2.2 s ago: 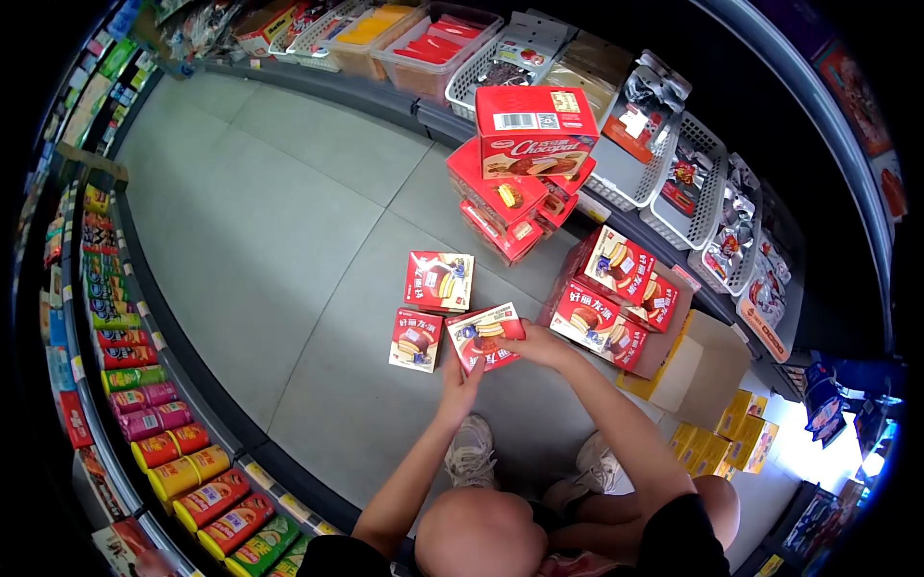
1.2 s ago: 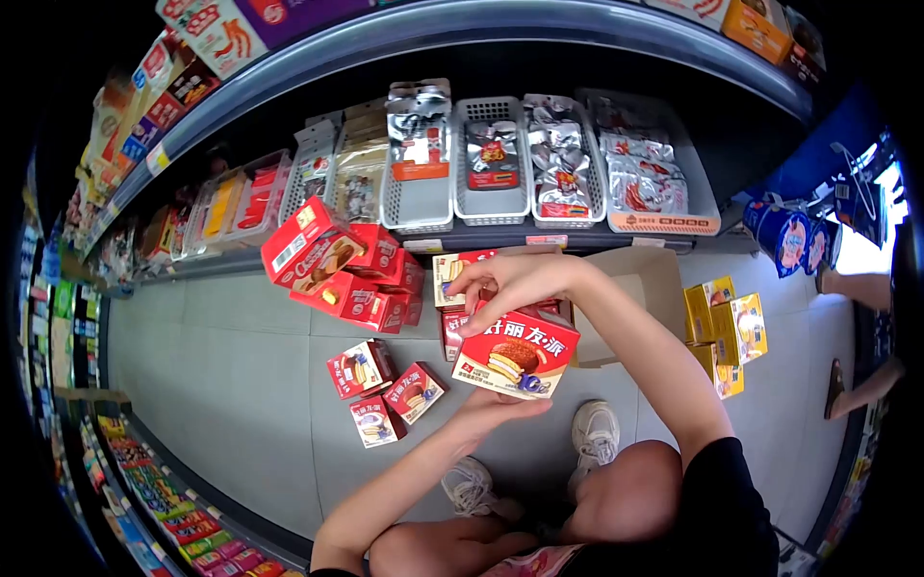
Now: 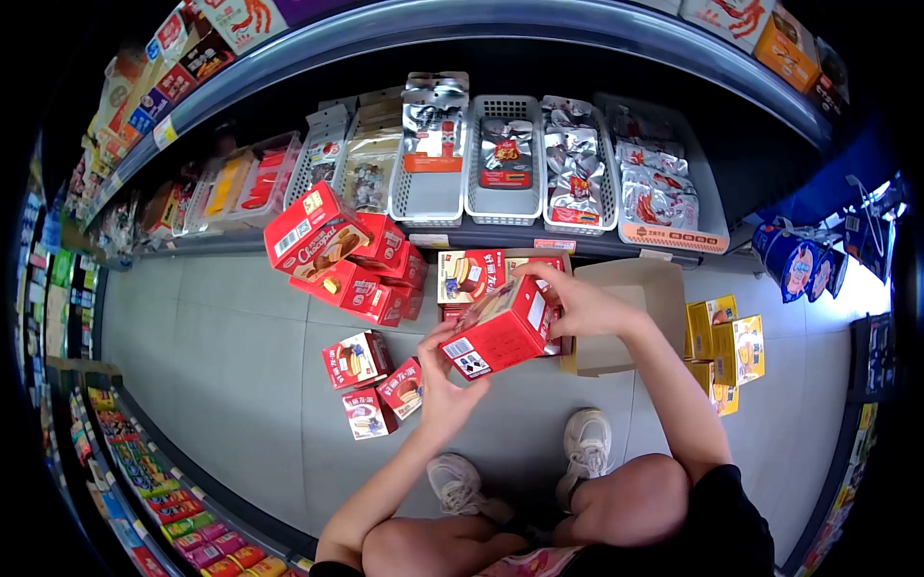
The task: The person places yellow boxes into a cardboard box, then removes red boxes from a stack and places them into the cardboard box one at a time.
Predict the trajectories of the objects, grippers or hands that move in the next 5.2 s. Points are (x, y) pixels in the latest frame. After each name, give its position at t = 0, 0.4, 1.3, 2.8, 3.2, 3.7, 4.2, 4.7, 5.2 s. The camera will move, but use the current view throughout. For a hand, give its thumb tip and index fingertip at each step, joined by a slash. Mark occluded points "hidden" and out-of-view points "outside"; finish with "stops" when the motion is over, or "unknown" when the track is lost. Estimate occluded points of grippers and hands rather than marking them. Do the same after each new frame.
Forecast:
red Orion pie box: (500, 327) (482, 325) (473, 362) (508, 312) (533, 328) stops
left hand: (491, 369)/(452, 332) (459, 364)/(446, 351) (453, 350)/(433, 308) (486, 310)/(476, 294) (521, 333)/(506, 317) (517, 346)/(506, 326) (516, 352)/(503, 330) (525, 358)/(509, 338) (519, 361)/(506, 336)
right hand: (544, 331)/(517, 273) (530, 315)/(514, 271) (495, 359)/(483, 288) (531, 343)/(521, 267) (552, 350)/(538, 292) (554, 347)/(539, 296) (548, 348)/(536, 295) (544, 351)/(534, 300) (537, 356)/(531, 326)

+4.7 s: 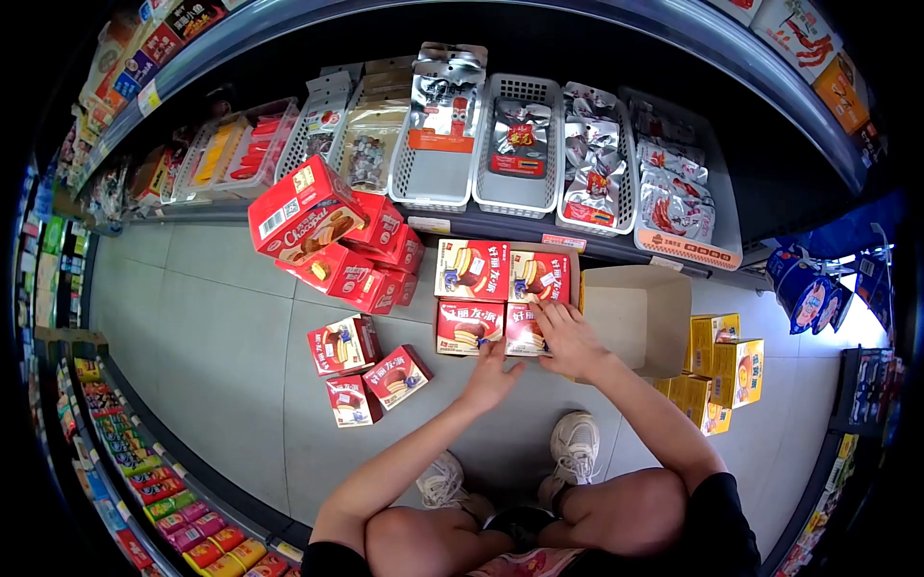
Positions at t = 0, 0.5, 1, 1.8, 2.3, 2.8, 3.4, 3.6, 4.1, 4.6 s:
red Orion pie box: (396, 376) (396, 376) (396, 376) (401, 380) (401, 393) (491, 324) (541, 322) (543, 322) (539, 326) (544, 333)
left hand: (523, 360)/(506, 336) (516, 363)/(504, 334) (382, 414)/(384, 407) (387, 391)/(384, 386) (381, 413)/(371, 395) (465, 350)/(451, 318) (515, 329)/(513, 315) (516, 328)/(514, 311) (510, 318)/(517, 318) (526, 337)/(509, 310)
right hand: (543, 354)/(538, 300) (535, 359)/(532, 327) (432, 383)/(425, 355) (410, 380)/(425, 369) (415, 400)/(441, 376) (522, 346)/(533, 310) (573, 351)/(581, 295) (574, 362)/(582, 292) (566, 364)/(585, 279) (594, 303)/(561, 337)

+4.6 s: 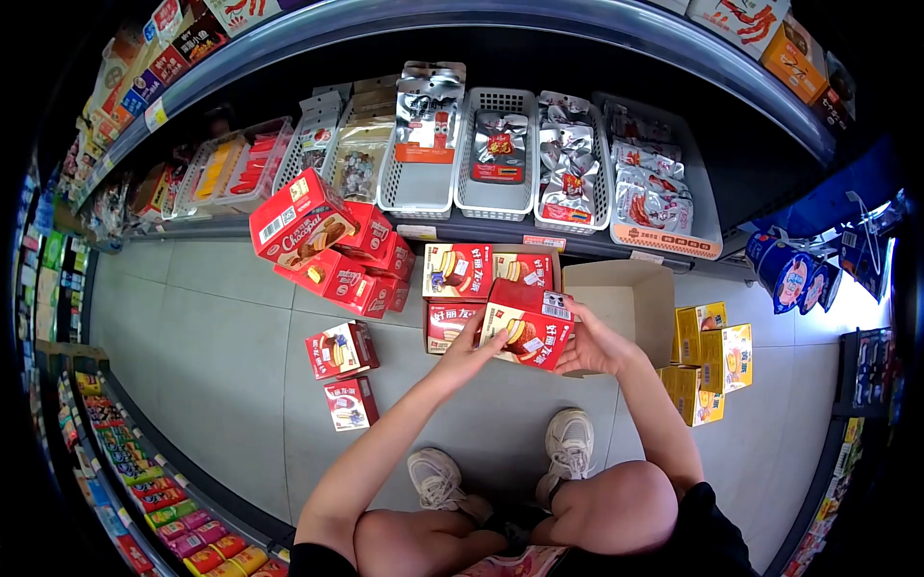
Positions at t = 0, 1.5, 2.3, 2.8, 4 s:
red Orion pie box: (527, 326) (518, 279) (519, 270) stops
left hand: (507, 329)/(492, 307) (465, 290)/(466, 304) (464, 288)/(469, 300) (467, 297)/(472, 305) (309, 363)/(319, 359)
right hand: (570, 293)/(544, 330) (530, 303)/(520, 246) (534, 290)/(521, 237) (529, 291)/(517, 238) (345, 351)/(363, 333)

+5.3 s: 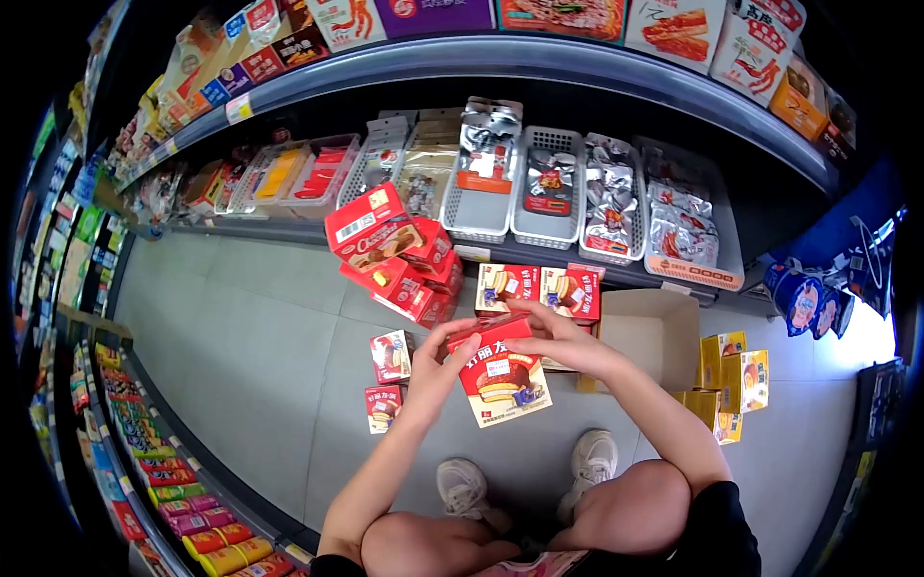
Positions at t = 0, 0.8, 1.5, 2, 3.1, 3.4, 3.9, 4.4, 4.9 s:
red Orion pie box: (500, 372) (532, 356) (532, 355) (519, 351) (508, 337) stops
left hand: (481, 337)/(478, 318) (535, 403)/(523, 357) (535, 402)/(523, 357) (487, 347)/(476, 327) (482, 332)/(480, 319) (483, 340)/(479, 321) (484, 341)/(475, 321) (434, 396)/(416, 380) (384, 383)/(358, 377)
right hand: (514, 338)/(513, 299) (545, 331)/(541, 293) (547, 329)/(543, 294) (562, 345)/(561, 300) (530, 364)/(532, 306) (529, 364)/(531, 311) (523, 363)/(535, 326) (505, 353)/(508, 321) (403, 386)/(412, 368)

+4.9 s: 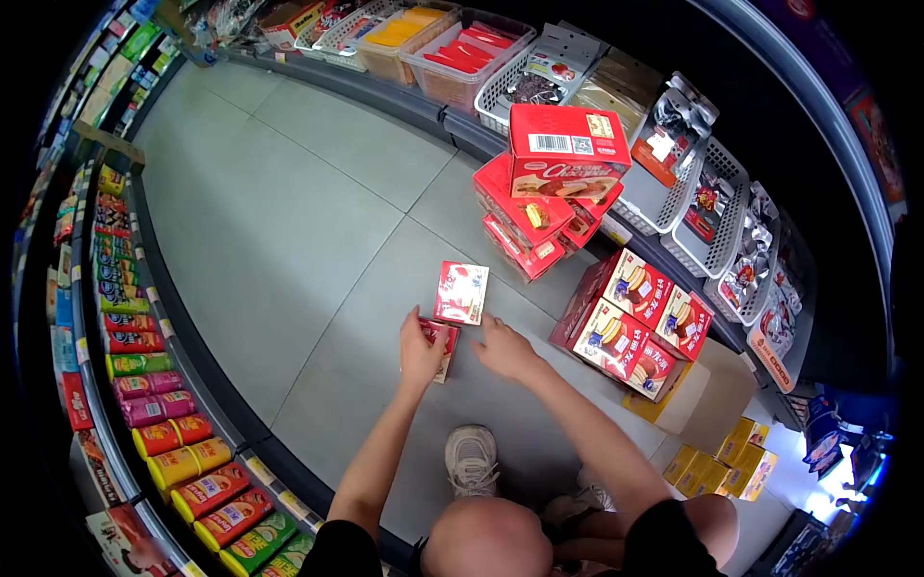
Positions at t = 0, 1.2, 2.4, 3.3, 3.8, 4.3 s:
red Orion pie box: (462, 293) (489, 336) (661, 397) (654, 397) (649, 413) (663, 378)
left hand: (446, 325)/(413, 304) (483, 331)/(493, 325) (653, 406)/(651, 365) (652, 392)/(643, 369) (670, 394)/(648, 375) (617, 318)/(606, 298)
right hand: (473, 340)/(486, 320) (497, 393)/(511, 339) (692, 370)/(679, 354) (690, 373)/(683, 356) (656, 441)/(687, 381) (665, 404)/(698, 356)

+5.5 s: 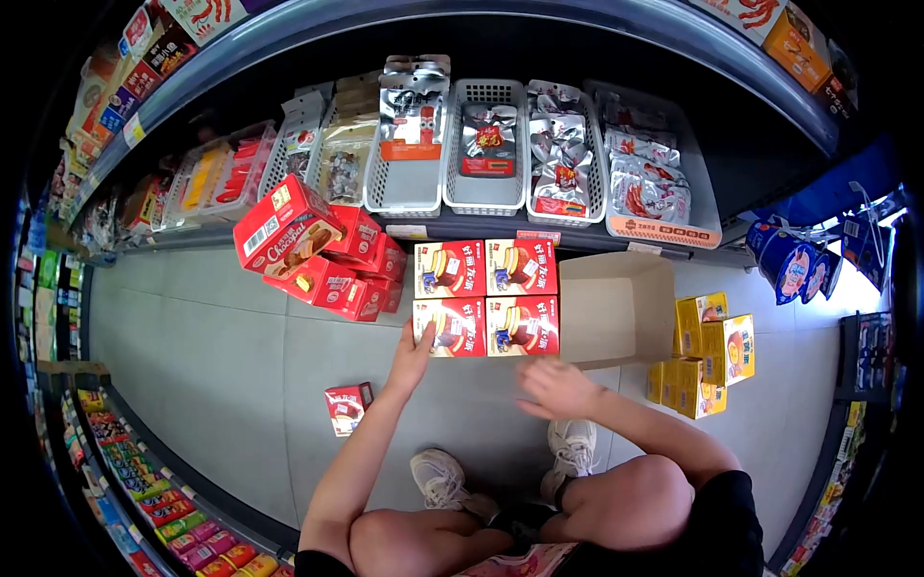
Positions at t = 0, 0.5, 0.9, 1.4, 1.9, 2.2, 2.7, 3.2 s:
red Orion pie box: (521, 267) (521, 267) (521, 266) (494, 271) (486, 273) stops
red Orion pie box: (449, 327) (449, 327) (450, 328) (439, 343) stops
red Orion pie box: (523, 326) (523, 326) (521, 326) (511, 328) (501, 333) stops
left hand: (432, 321)/(420, 313) (430, 321)/(421, 316) (434, 322)/(421, 311) (422, 341)/(417, 329) (347, 416)/(333, 410) (328, 432)/(317, 435) (264, 259)/(224, 239) (253, 230)/(242, 211)
right hand: (521, 398)/(520, 363) (542, 378)/(557, 354) (521, 357)/(539, 319) (517, 342)/(523, 323) (499, 354)/(507, 319) (346, 369)/(363, 337) (298, 232)/(286, 166) (299, 241)/(315, 172)

